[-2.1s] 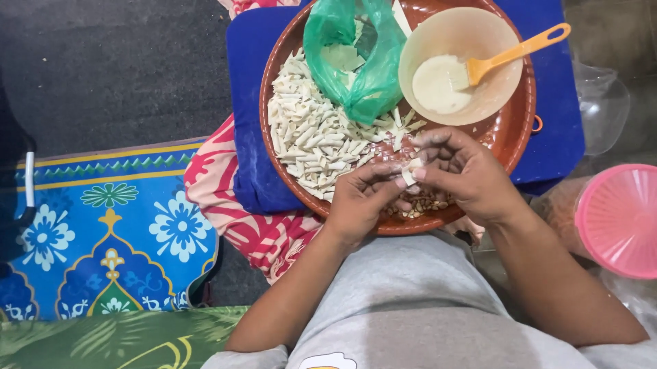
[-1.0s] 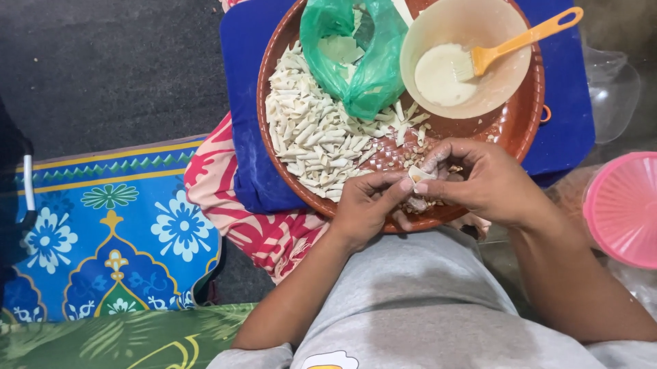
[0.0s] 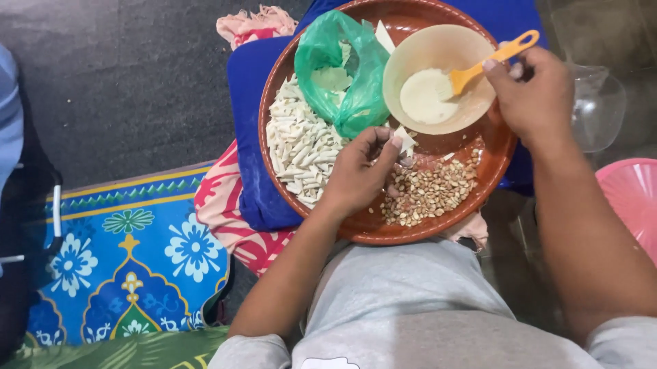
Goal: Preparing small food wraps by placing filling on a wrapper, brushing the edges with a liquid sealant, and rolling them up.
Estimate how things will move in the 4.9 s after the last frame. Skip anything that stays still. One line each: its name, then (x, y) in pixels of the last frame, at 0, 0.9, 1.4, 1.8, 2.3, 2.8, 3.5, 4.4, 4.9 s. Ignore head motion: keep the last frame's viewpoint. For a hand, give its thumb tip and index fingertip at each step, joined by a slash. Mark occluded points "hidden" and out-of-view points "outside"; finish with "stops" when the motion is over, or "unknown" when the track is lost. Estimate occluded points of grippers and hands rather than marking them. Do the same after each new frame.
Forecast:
small pale dough wrapper: (404, 141) (439, 72) (431, 68) (432, 82) (429, 90) (444, 93) (451, 99) (443, 96) (436, 112)
orange pastry brush: (487, 65) (521, 81) (513, 96) (504, 94) (498, 83) stops
left hand: (398, 143)/(401, 144) (437, 73)/(434, 87) (426, 68)/(426, 81) (430, 83)/(426, 90) (425, 87)/(430, 92) (435, 97)/(433, 100) (446, 102)/(439, 95) (442, 102)/(439, 94) (428, 110)/(427, 112)
right hand: (493, 66)/(503, 73) (542, 85)/(556, 85) (532, 98)/(549, 99) (524, 91)/(536, 89) (501, 78)/(555, 30) (456, 96)/(460, 92) (461, 107)/(457, 99) (456, 119)/(454, 95) (453, 123)/(463, 86)

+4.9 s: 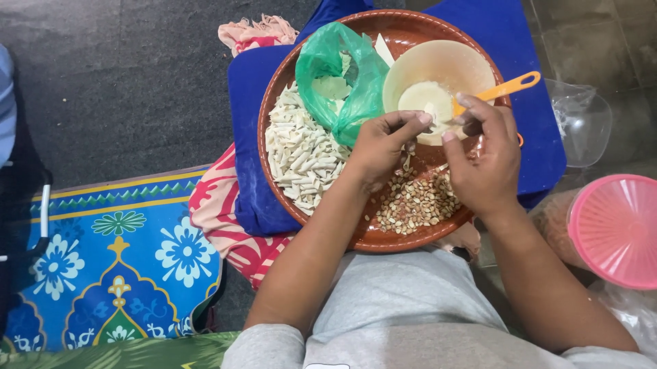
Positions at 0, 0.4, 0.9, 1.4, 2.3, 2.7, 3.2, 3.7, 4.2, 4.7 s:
small pale dough wrapper: (430, 122) (423, 115) (432, 119) (390, 148) (356, 201) (355, 210) (347, 218) stops
left hand: (424, 119)/(421, 122) (416, 108)/(417, 115) (424, 122)/(424, 123) (392, 153)/(390, 152) (349, 204)/(350, 199) (343, 208)/(346, 197) (175, 190)/(172, 189) (195, 220)/(192, 213) (213, 213)/(203, 212) (217, 237)/(222, 239)
right hand: (447, 132)/(458, 97) (440, 145)/(432, 121) (445, 153)/(436, 115) (453, 162)/(452, 139) (462, 171)/(456, 151) (464, 173)/(452, 154) stops

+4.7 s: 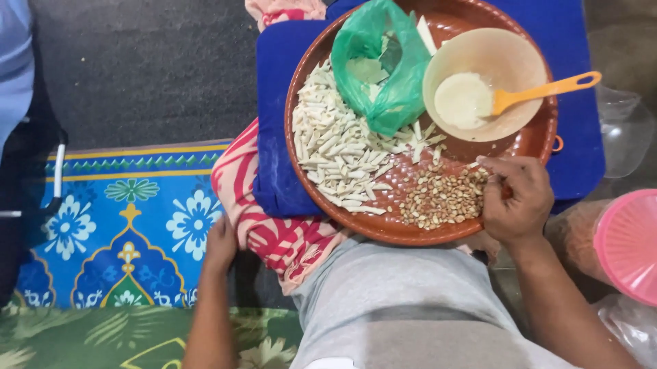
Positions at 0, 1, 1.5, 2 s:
left hand: (231, 218)/(235, 220) (377, 92)/(390, 88) (389, 95)/(389, 103) (390, 104)/(393, 104)
right hand: (498, 181)/(486, 161) (490, 185)/(479, 171) (482, 186)/(474, 177) (482, 189)/(473, 180)

